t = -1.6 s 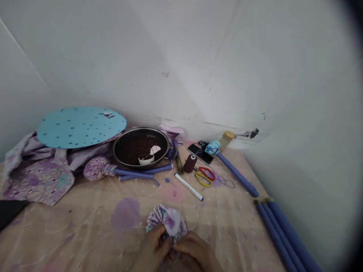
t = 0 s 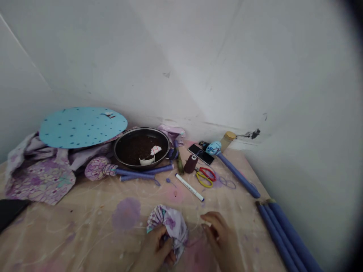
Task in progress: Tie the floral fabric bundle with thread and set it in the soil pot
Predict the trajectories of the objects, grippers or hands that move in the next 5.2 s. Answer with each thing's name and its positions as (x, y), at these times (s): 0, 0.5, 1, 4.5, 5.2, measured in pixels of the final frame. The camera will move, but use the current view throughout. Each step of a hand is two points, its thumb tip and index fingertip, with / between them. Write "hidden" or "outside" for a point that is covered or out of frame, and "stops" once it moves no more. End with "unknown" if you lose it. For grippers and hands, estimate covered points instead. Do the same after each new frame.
gathered floral fabric bundle: (169, 228) (169, 228) (169, 228) hidden (172, 210)
needle with dark thread: (194, 238) (192, 240) (190, 241) (188, 205) (189, 212)
right hand: (206, 224)/(201, 222) (186, 256)/(185, 259) (192, 238)/(187, 241) (193, 190)/(189, 194) (192, 194)/(188, 199)

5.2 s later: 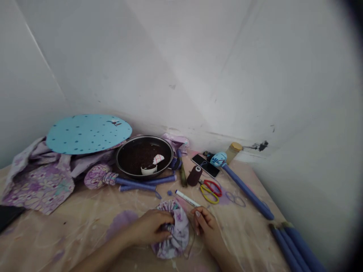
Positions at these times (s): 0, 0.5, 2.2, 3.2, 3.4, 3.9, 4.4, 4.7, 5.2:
gathered floral fabric bundle: (174, 230) (168, 231) hidden (167, 237) stops
needle with dark thread: (193, 233) (191, 233) (182, 243) hidden hidden hidden hidden hidden hidden
right hand: (196, 211)/(192, 216) (194, 216)/(190, 220) (187, 220)/(180, 222) (180, 245)/(173, 240) (179, 245)/(172, 241) (181, 247)/(169, 234) (181, 245)/(170, 240) (180, 246)/(171, 236) (180, 245)/(173, 245)

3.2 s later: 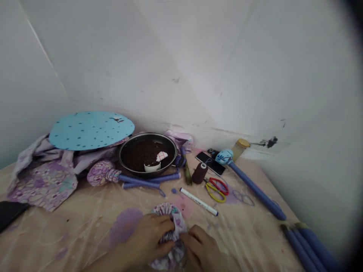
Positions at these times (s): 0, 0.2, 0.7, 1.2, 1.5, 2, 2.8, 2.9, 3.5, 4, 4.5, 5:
right hand: (186, 245)/(178, 240) (185, 245)/(178, 241) (187, 247)/(174, 234) (186, 245)/(176, 239) (186, 246)/(176, 235) (186, 244)/(179, 245) (187, 241)/(182, 245) (186, 242)/(181, 245) (186, 244)/(181, 246) (187, 242)/(180, 244) (188, 242)/(180, 242) (186, 238)/(182, 244)

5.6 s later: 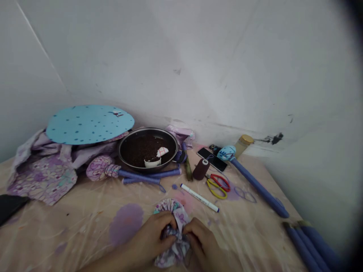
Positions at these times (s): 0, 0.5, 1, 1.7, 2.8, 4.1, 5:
right hand: (189, 234)/(185, 241) (187, 234)/(182, 240) (187, 235)/(179, 239) (191, 236)/(184, 237) (182, 229)/(172, 227) (220, 186)/(219, 195) (197, 212)/(197, 212)

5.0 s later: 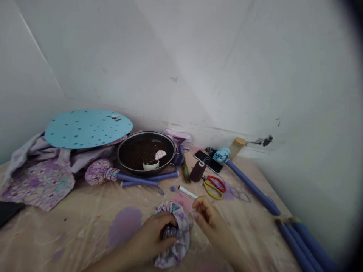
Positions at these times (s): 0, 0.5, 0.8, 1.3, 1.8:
gathered floral fabric bundle: (174, 233) (172, 234) (175, 220) (175, 222) (173, 230)
left hand: (174, 241)/(178, 232) (168, 246)/(175, 235) (161, 231)/(175, 230) (164, 238)/(177, 215) (163, 242)/(173, 227)
right hand: (194, 211)/(195, 211) (188, 239)/(180, 228) (184, 230)/(185, 232) (190, 228)/(187, 232) (190, 231)/(187, 234)

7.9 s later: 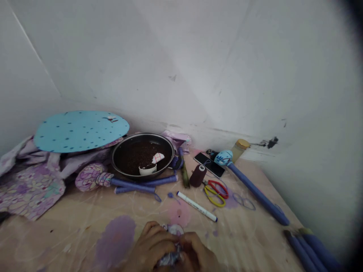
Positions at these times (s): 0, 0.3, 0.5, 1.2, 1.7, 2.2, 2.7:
gathered floral fabric bundle: (172, 248) (172, 251) (171, 261) (173, 258) stops
needle with dark thread: hidden hidden hidden (216, 234) (229, 233) hidden hidden
left hand: (171, 254)/(179, 254) (168, 255)/(178, 259) (167, 263)/(178, 266) (169, 263)/(176, 259) (169, 263)/(175, 256) (162, 265)/(175, 258) (162, 266)/(175, 255)

